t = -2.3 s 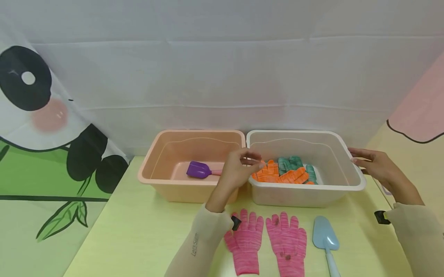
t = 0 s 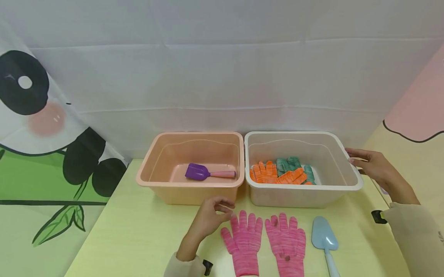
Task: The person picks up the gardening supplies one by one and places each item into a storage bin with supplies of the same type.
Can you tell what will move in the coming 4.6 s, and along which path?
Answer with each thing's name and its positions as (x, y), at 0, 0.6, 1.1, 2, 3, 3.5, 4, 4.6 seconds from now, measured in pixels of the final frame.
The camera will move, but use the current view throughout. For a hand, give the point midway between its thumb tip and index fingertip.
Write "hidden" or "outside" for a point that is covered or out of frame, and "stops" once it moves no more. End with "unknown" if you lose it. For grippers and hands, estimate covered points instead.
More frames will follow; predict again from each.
pink knit glove: (244, 242) (244, 242) (244, 242) (247, 243) (246, 238) (244, 237) (250, 232) (253, 224)
left hand: (228, 209) (223, 220) (223, 229) (223, 232) (232, 222) (236, 217) (241, 211) (245, 204)

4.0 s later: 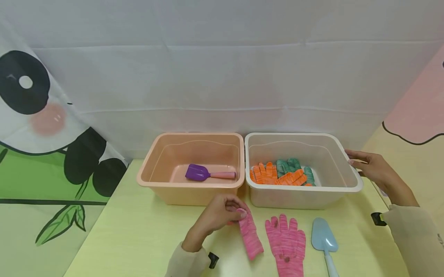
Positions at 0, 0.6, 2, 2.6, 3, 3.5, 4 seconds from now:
pink knit glove: (250, 232) (253, 225) (266, 201) (275, 191) (279, 182) (280, 165) (283, 154)
left hand: (241, 211) (245, 205) (262, 182) (270, 170) (275, 160) (278, 147) (280, 136)

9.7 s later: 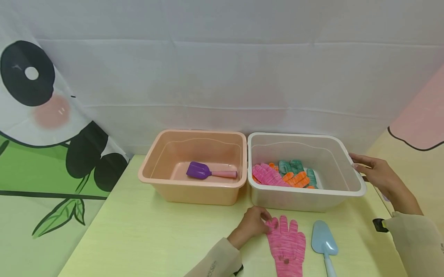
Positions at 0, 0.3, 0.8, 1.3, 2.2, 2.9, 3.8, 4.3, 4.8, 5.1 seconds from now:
pink knit glove with dark stains: (287, 246) (287, 246) (288, 246) (288, 245) (284, 242) (283, 236) (286, 220) (285, 212) (288, 202) (289, 193)
left hand: (265, 225) (264, 226) (263, 225) (266, 223) (269, 219) (275, 214) (276, 198) (279, 186) (282, 177) (283, 169)

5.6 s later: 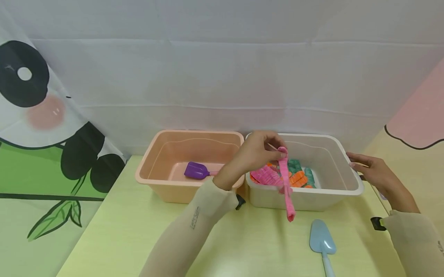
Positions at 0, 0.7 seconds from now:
pink knit glove with dark stains: (286, 182) (279, 152)
left hand: (279, 154) (275, 133)

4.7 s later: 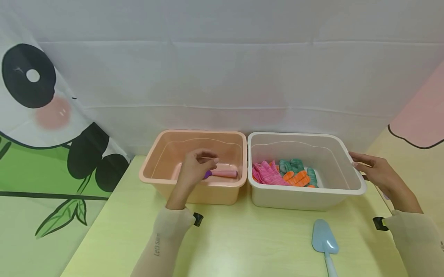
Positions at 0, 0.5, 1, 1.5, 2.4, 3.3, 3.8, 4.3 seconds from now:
left hand: (212, 158) (198, 155) (181, 152) (162, 150) (140, 148) (145, 149) stops

